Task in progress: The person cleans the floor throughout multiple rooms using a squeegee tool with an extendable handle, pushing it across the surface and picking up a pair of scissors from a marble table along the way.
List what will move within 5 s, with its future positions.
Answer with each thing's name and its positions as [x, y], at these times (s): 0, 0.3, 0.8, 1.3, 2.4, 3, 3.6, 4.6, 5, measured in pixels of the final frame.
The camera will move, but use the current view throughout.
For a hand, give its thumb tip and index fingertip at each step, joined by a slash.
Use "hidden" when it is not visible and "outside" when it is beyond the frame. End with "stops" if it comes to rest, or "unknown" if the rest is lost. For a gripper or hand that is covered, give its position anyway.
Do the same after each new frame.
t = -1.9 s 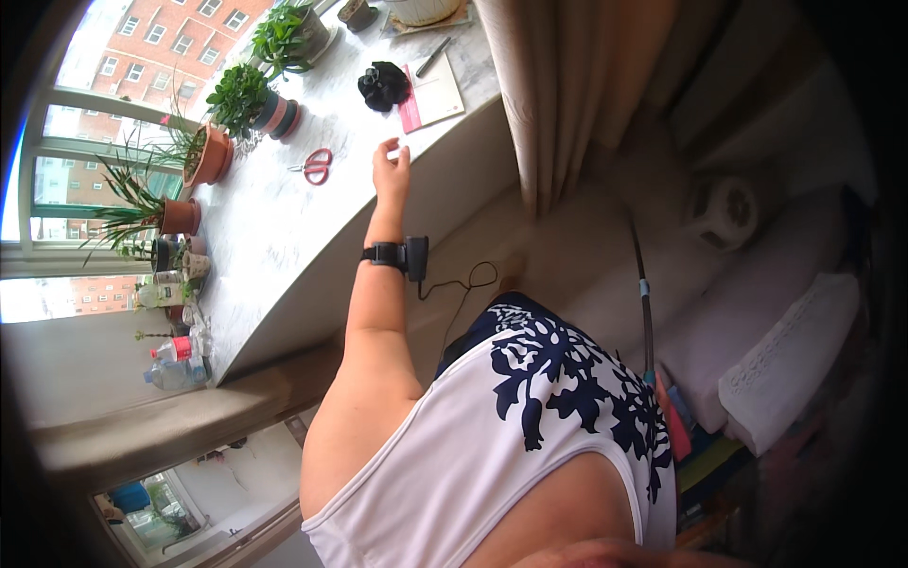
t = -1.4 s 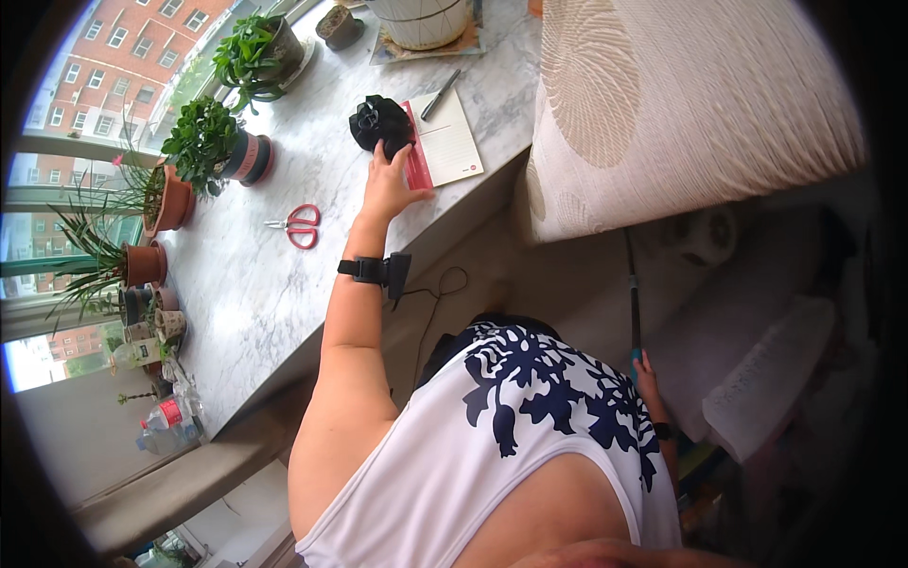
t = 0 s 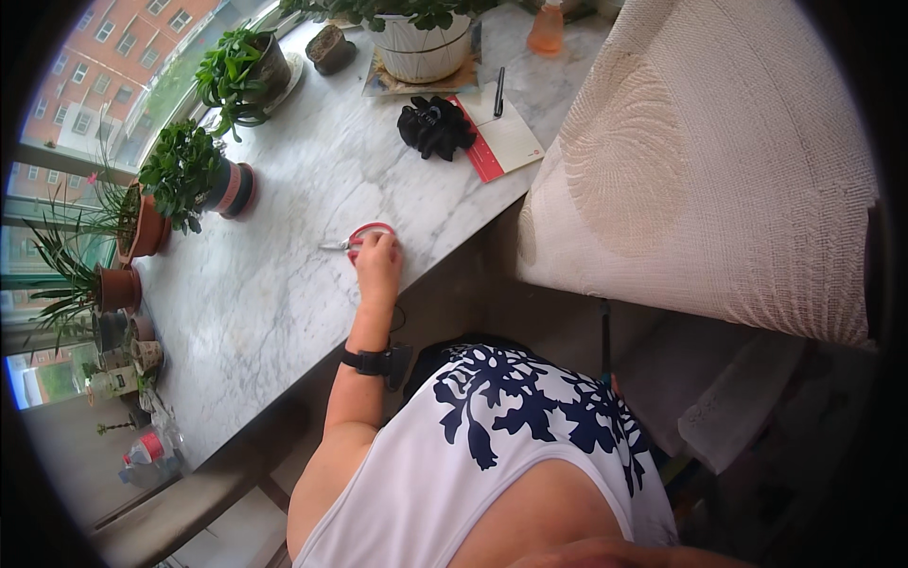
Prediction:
long-handled floor squeegee with teal grip: [606, 334] [613, 335] [602, 326] [618, 327] [578, 310] [578, 310] [558, 331] [541, 345] [577, 324]
red-handled scissors: [362, 244] [383, 225] [512, 135] [522, 144] hidden hidden hidden hidden hidden
left hand: [393, 250]/[393, 241] [425, 229]/[421, 220] [545, 143]/[537, 138] [493, 202]/[488, 193] [489, 295]/[487, 292] [455, 364]/[453, 361] [445, 361]/[443, 358] [454, 364]/[451, 362] [462, 363]/[459, 361]
right hand: [615, 385]/[619, 379] [621, 387]/[623, 381] [615, 380]/[619, 374] [617, 368]/[621, 361] [598, 380]/[601, 368] [584, 371]/[588, 358] [587, 391]/[588, 381] [577, 403]/[577, 391] [580, 381]/[583, 372]

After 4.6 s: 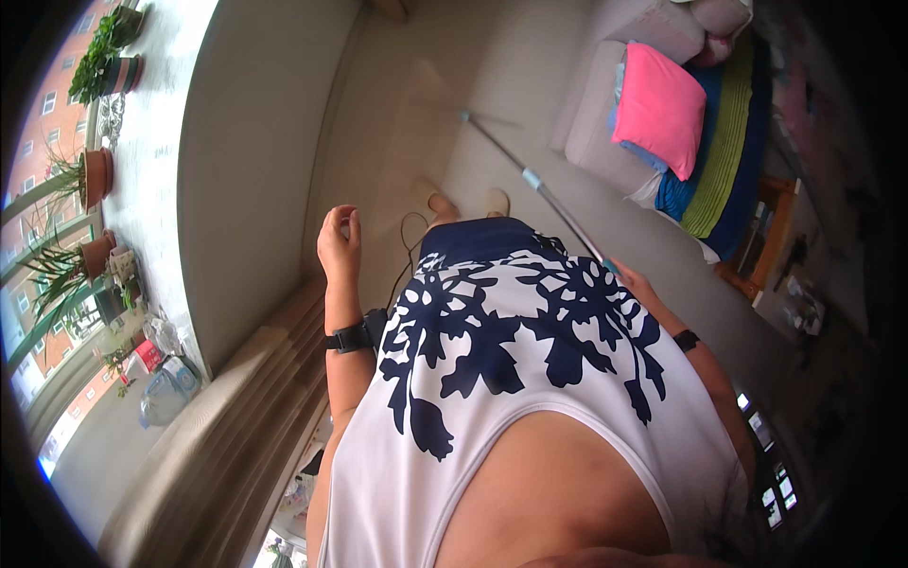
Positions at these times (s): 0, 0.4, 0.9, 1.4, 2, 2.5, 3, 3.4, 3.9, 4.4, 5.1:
long-handled floor squeegee with teal grip: [533, 180] [590, 144] [534, 173] [546, 112] [542, 107] [517, 79] [479, 206] [465, 97] [505, 219] [415, 108] [421, 172]
left hand: [354, 213]/[351, 212] [367, 207]/[364, 205] [356, 227]/[353, 226] [376, 244]/[373, 244] [374, 258]/[372, 257] [373, 276]/[372, 274] [366, 281]/[364, 280] [379, 274]/[377, 273] [390, 301]/[388, 300] [398, 311]/[395, 309] [401, 322]/[399, 320]
right hand: [614, 278]/[612, 258] [613, 241]/[616, 227] [616, 262]/[615, 237] [603, 206]/[604, 187] [613, 192]/[615, 175] [564, 147]/[565, 130] [596, 264]/[587, 238] [550, 169]/[547, 147] [615, 273]/[605, 249] [492, 141]/[491, 121] [524, 194]/[521, 171]

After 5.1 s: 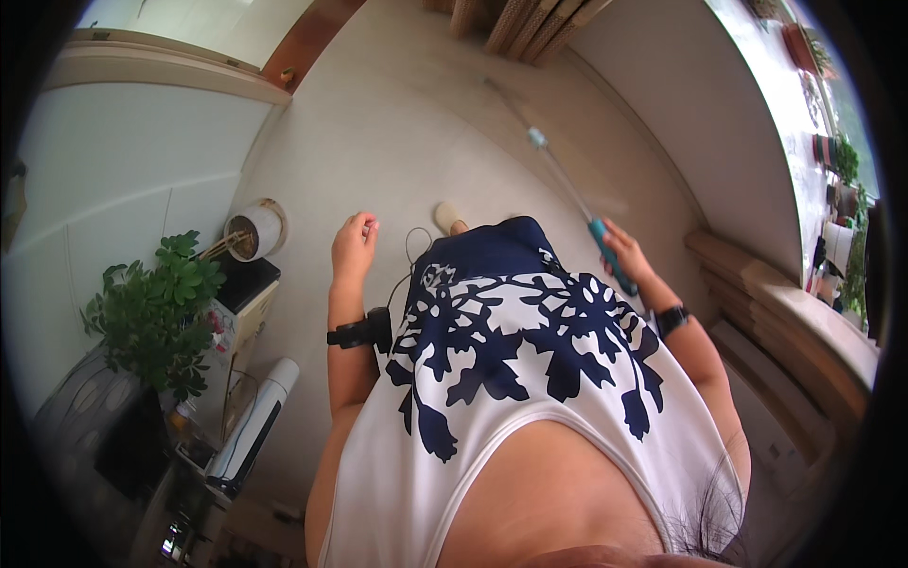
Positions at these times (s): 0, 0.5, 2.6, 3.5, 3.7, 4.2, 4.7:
long-handled floor squeegee with teal grip: [538, 138] [538, 102] [485, 141] [408, 131] [459, 195] [466, 115] [504, 111]
left hand: [375, 226]/[370, 222] [371, 271]/[366, 268] [390, 312]/[386, 311] [417, 316]/[410, 314] [403, 312]/[396, 309] [388, 309]/[381, 305] [392, 295]/[384, 291]
right hand: [604, 234]/[602, 218] [595, 193]/[595, 176] [613, 208]/[602, 188] [513, 161]/[499, 143] [572, 215]/[560, 197] [570, 163]/[562, 149] [594, 182]/[590, 164]

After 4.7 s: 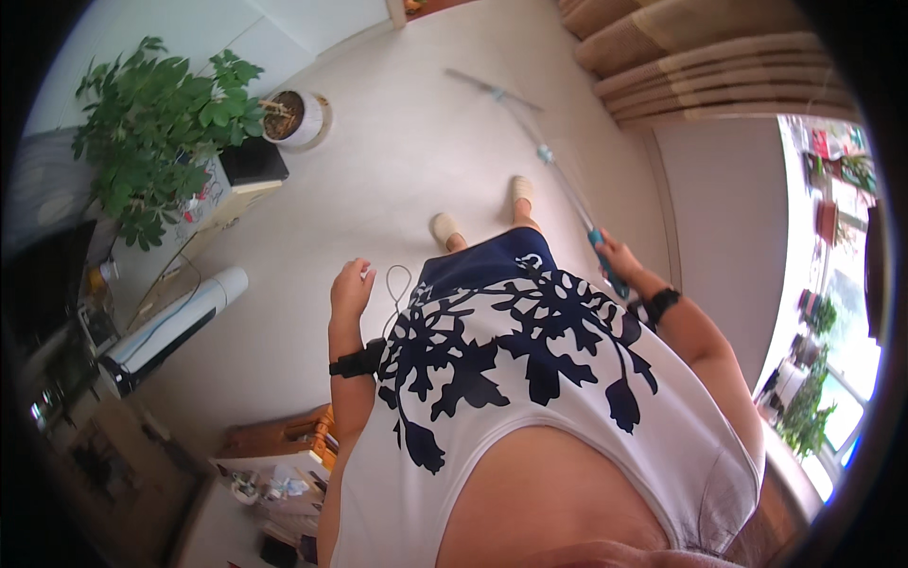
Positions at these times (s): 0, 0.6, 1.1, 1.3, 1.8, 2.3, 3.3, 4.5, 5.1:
long-handled floor squeegee with teal grip: [546, 155] [547, 192] [637, 154] [588, 189] [586, 202] [664, 217] [632, 274] [531, 322] [647, 219]
left hand: [373, 272]/[367, 265] [378, 223]/[373, 216] [426, 216]/[420, 206] [421, 214]/[416, 204] [443, 182]/[438, 172] [450, 206]/[446, 196] [477, 212]/[476, 201] [526, 199]/[527, 189] [442, 231]/[440, 220]
right hand: [597, 248]/[599, 232] [597, 307]/[598, 289] [628, 224]/[631, 217] [594, 295]/[598, 279] [604, 323]/[604, 306] [644, 281]/[647, 275] [595, 327]/[597, 321] [493, 401]/[501, 392] [627, 275]/[627, 268]

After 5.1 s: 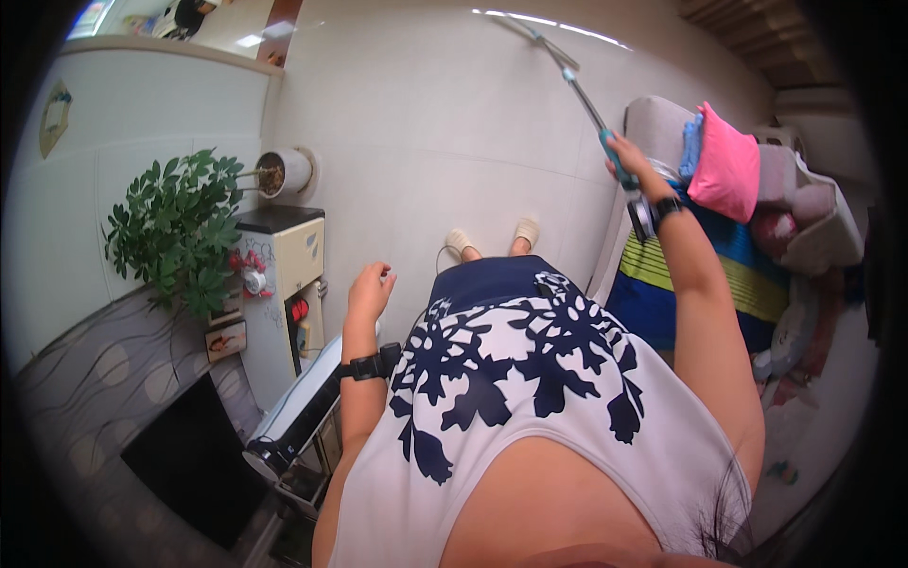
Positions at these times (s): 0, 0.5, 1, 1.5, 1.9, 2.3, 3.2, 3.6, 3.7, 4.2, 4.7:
long-handled floor squeegee with teal grip: [569, 75] [534, 194] [524, 121] [487, 32] [480, 147] [492, 215] [495, 239] [421, 192] [447, 193] [513, 225] [526, 111]
left hand: [393, 277]/[387, 271] [401, 291]/[395, 285] [404, 288]/[398, 281] [415, 337]/[409, 334] [416, 311]/[410, 307] [423, 315]/[417, 311] [434, 315]/[427, 313] [436, 315]/[429, 313] [441, 318]/[434, 316] [434, 321]/[428, 319] [429, 316]/[423, 313]
right hand: [606, 143]/[606, 133] [613, 282]/[611, 263] [606, 209]/[604, 192] [526, 84]/[529, 76] [587, 214]/[582, 194] [619, 262]/[608, 241] [625, 255]/[606, 238] [519, 208]/[510, 191] [553, 213]/[543, 196] [640, 257]/[627, 237] [604, 174]/[603, 157]

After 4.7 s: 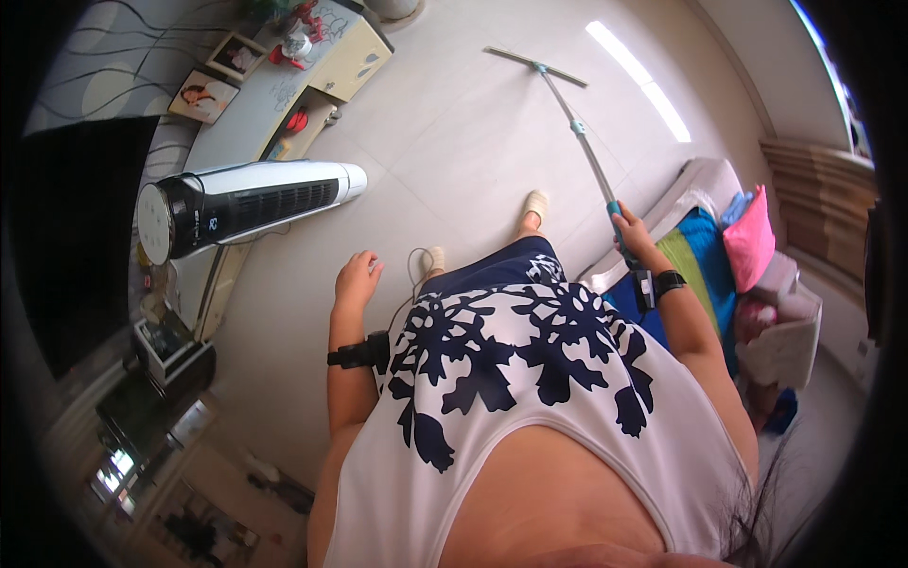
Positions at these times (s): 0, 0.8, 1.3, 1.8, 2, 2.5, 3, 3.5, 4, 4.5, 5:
long-handled floor squeegee with teal grip: [579, 128] [579, 210] [610, 176] [526, 259] [587, 231] [638, 206] [555, 259] [578, 267] [541, 268] [570, 281] [601, 310]
left hand: [381, 264]/[375, 258] [386, 220]/[382, 212] [390, 228]/[386, 219] [408, 192]/[404, 182] [407, 193]/[403, 183] [407, 213]/[404, 201] [436, 179]/[434, 169] [468, 156]/[468, 145] [486, 151]/[487, 142] [491, 153]/[493, 144] [481, 148]/[483, 140]
right hand: [614, 219]/[617, 205] [607, 324]/[608, 307] [598, 256]/[604, 245] [545, 365]/[546, 349] [580, 337]/[585, 321] [613, 261]/[615, 257] [528, 354]/[535, 341] [536, 352]/[543, 341] [495, 345]/[504, 335] [541, 373]/[529, 383] [573, 385]/[566, 388]

